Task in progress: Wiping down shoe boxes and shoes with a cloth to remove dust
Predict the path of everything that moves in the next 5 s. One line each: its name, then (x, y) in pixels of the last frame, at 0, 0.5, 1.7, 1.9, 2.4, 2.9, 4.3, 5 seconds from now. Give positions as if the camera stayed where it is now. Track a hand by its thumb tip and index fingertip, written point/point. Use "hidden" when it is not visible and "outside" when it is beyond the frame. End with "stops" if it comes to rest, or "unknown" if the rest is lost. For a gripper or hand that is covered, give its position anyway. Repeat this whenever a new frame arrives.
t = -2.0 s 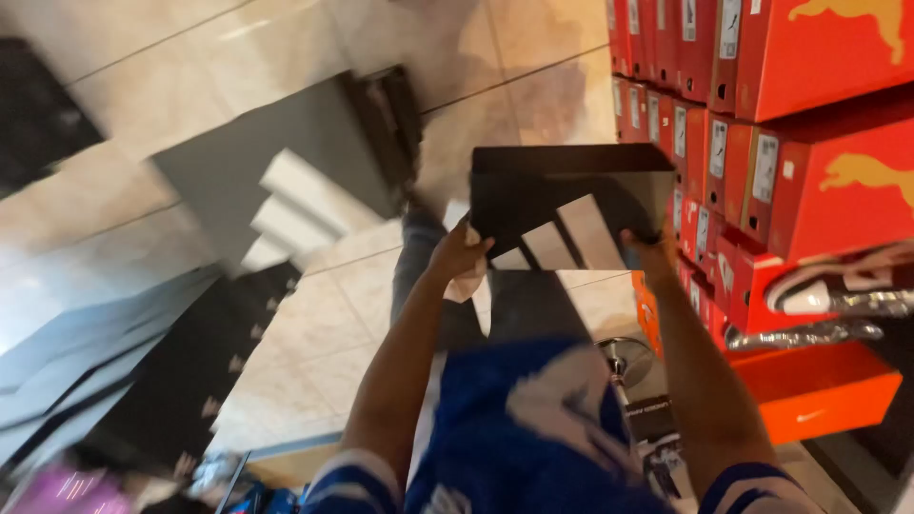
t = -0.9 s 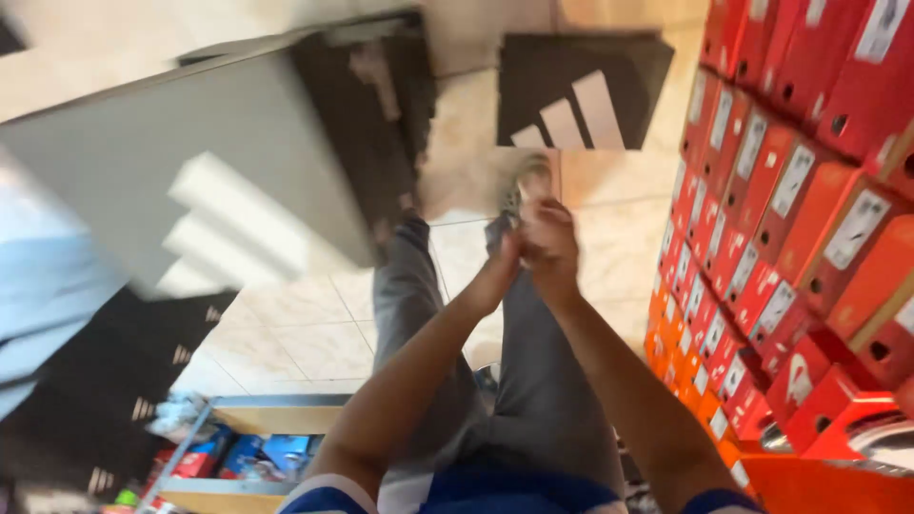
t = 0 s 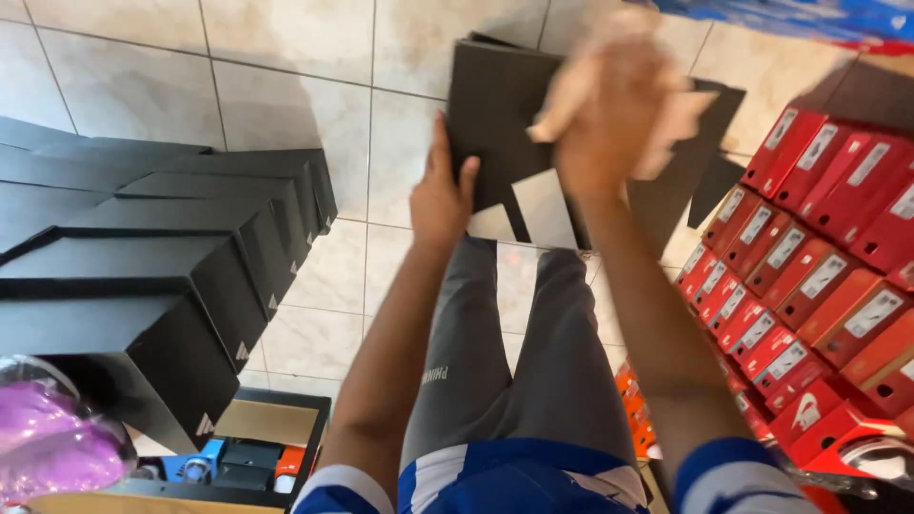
pale peach cloth: (621, 86) (591, 69) (633, 124) (500, 107) (719, 87) (588, 265) (468, 99) outside
black Adidas shoe box: (578, 150) (572, 159) (554, 153) (581, 151) (546, 156) (548, 155) (575, 150) (601, 103)
left hand: (475, 162)/(436, 118) (475, 164)/(433, 125) (453, 150)/(439, 107) (418, 159)/(411, 121) (451, 144)/(439, 112) (450, 134)/(439, 97) (459, 78)/(460, 74) outside
right hand: (585, 91)/(605, 44) (581, 60)/(581, 60) (600, 157)/(601, 118) (477, 150)/(463, 110) (692, 126)/(750, 98) (603, 240)/(582, 218) (606, 205)/(729, 139) (738, 93)/(765, 58)

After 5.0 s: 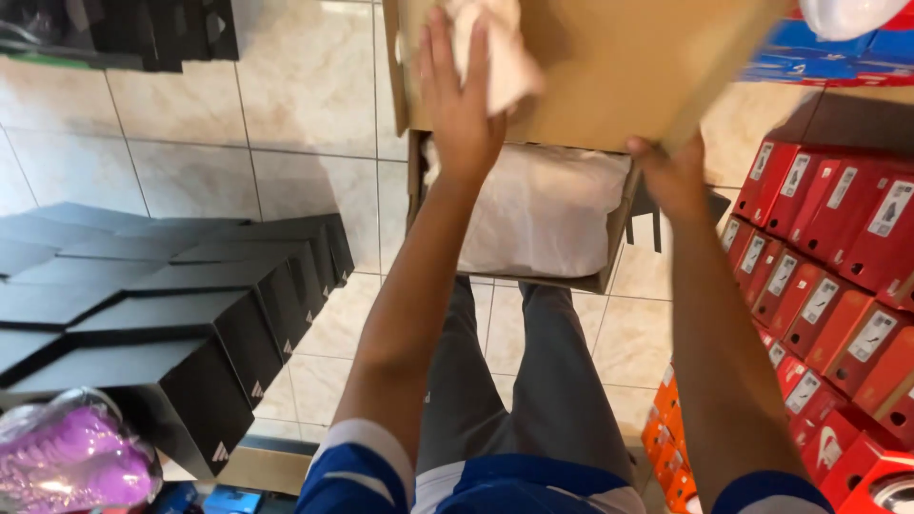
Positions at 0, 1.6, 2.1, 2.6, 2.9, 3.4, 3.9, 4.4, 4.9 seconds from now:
pale peach cloth: (493, 57) (302, 271) (390, 254) (391, 247) (381, 224) (369, 164) (530, 155) (559, 166) (497, 110)
black Adidas shoe box: (528, 164) (492, 212) (499, 215) (509, 217) (494, 219) (516, 200) (537, 219) (501, 218) (494, 218)
left hand: (499, 77)/(478, 22) (262, 245)/(313, 255) (426, 231)/(402, 183) (418, 231)/(401, 198) (424, 198)/(408, 175) (407, 150)/(361, 163) (569, 174)/(611, 125) (553, 189)/(584, 154) (528, 150)/(551, 101)
right hand: (634, 147)/(652, 118) (629, 241)/(634, 213) (556, 254)/(585, 240) (559, 257)/(579, 242) (553, 266)/(574, 249) (572, 263)/(598, 245) (476, 302)/(486, 299) (393, 259)/(397, 244) (425, 303)/(417, 295)

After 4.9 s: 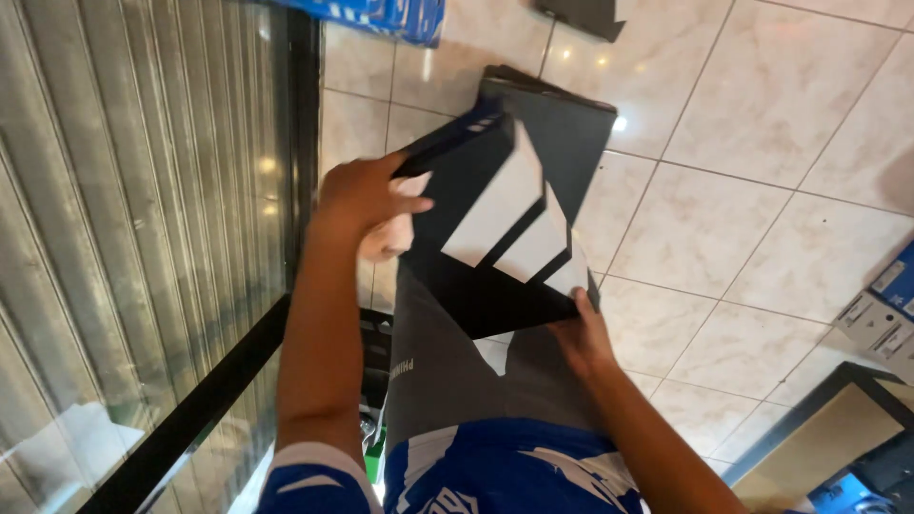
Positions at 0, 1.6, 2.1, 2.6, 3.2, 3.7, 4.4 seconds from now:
pale peach cloth: (396, 221) (359, 177) (350, 153) (409, 211) (472, 137) (496, 75) (492, 202)
black Adidas shoe box: (493, 228) (377, 116) (381, 125) (363, 67) stops
black Adidas shoe box: (560, 136) (560, 136) (560, 136) (560, 136) (527, 163) (521, 169) (520, 168)
left hand: (426, 203)/(402, 160) (340, 152)/(330, 161) (332, 144)/(334, 140) (377, 219)/(406, 212) (469, 177)/(457, 156) (472, 166)/(454, 146) (458, 165)/(457, 150)
right hand: (580, 291)/(574, 292) (436, 132)/(460, 132) (421, 116)/(437, 102) (392, 219)/(403, 185) (472, 163)/(476, 134) (487, 58)/(478, 63) (477, 218)/(478, 189)

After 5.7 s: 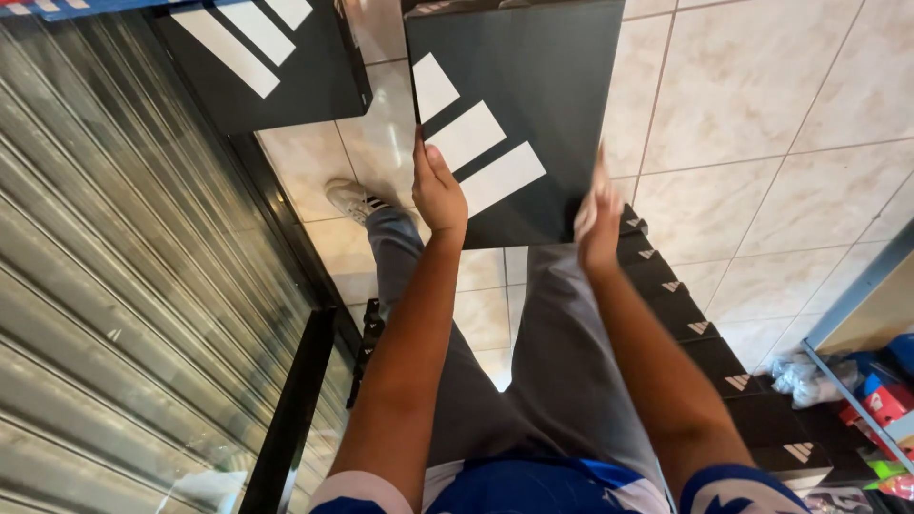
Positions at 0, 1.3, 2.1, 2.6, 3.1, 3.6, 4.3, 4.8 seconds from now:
pale peach cloth: (590, 211) (403, 213) (413, 195) (605, 153) (711, 106) (763, 97) (700, 150) (602, 277)
black Adidas shoe box: (511, 126) (516, 126) (505, 133) (555, 150) (565, 148) (564, 142) (567, 143) (546, 163)
left hand: (433, 146)/(419, 124) (412, 204)/(397, 189) (418, 198)/(415, 168) (610, 189)/(604, 128) (698, 148)/(705, 124) (744, 119)/(783, 78) (686, 179)/(721, 169) (599, 290)/(613, 283)
right hand: (606, 193)/(607, 169) (540, 173)/(623, 125) (525, 168)/(605, 96) (769, 242)/(711, 146) (729, 259)/(703, 227) (727, 280)/(696, 239) (752, 299)/(715, 258) (719, 295)/(684, 263)

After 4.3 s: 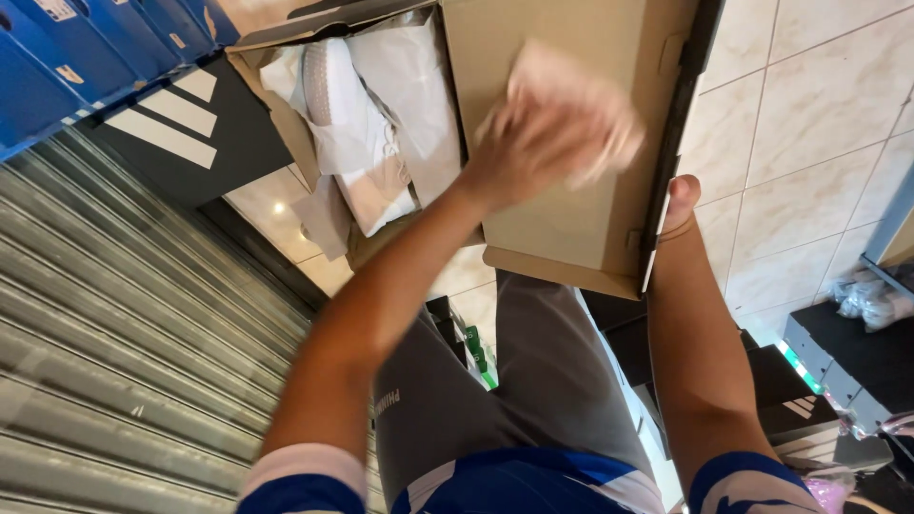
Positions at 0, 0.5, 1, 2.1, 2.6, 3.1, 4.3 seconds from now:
pale peach cloth: (578, 111) (500, 269) (416, 339) (232, 344) (163, 237) (192, 238) (382, 167)
black Adidas shoe box: (457, 136) (477, 150) (316, 158) (255, 251) (222, 177) (233, 158) (154, 162)
left hand: (577, 144)/(602, 126) (499, 283)/(512, 273) (413, 301)/(417, 306) (197, 294)/(228, 288) (127, 199)/(134, 197) (215, 175)/(161, 168) (321, 156)/(282, 142)
right hand: (707, 242)/(661, 208) (686, 242)/(645, 215) (352, 214)/(347, 129) (320, 232)/(349, 188) (273, 155)/(290, 141) (278, 132)/(295, 116) (393, 161)/(393, 134)

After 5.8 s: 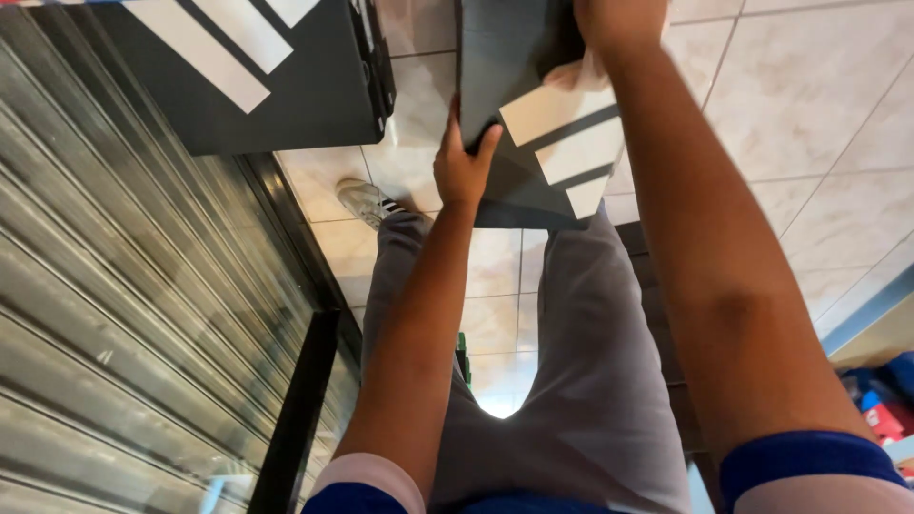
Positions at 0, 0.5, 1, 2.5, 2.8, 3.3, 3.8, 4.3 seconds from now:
pale peach cloth: hidden hidden (579, 6) (454, 230) (481, 234) (469, 169) (463, 185) (458, 227)
left hand: (499, 130)/(455, 97) (505, 129)/(462, 100) (497, 138)/(454, 110) (496, 135)/(461, 99) (506, 273)/(498, 219) (443, 97)/(454, 93) (475, 119)/(443, 103) (455, 196)/(452, 178)

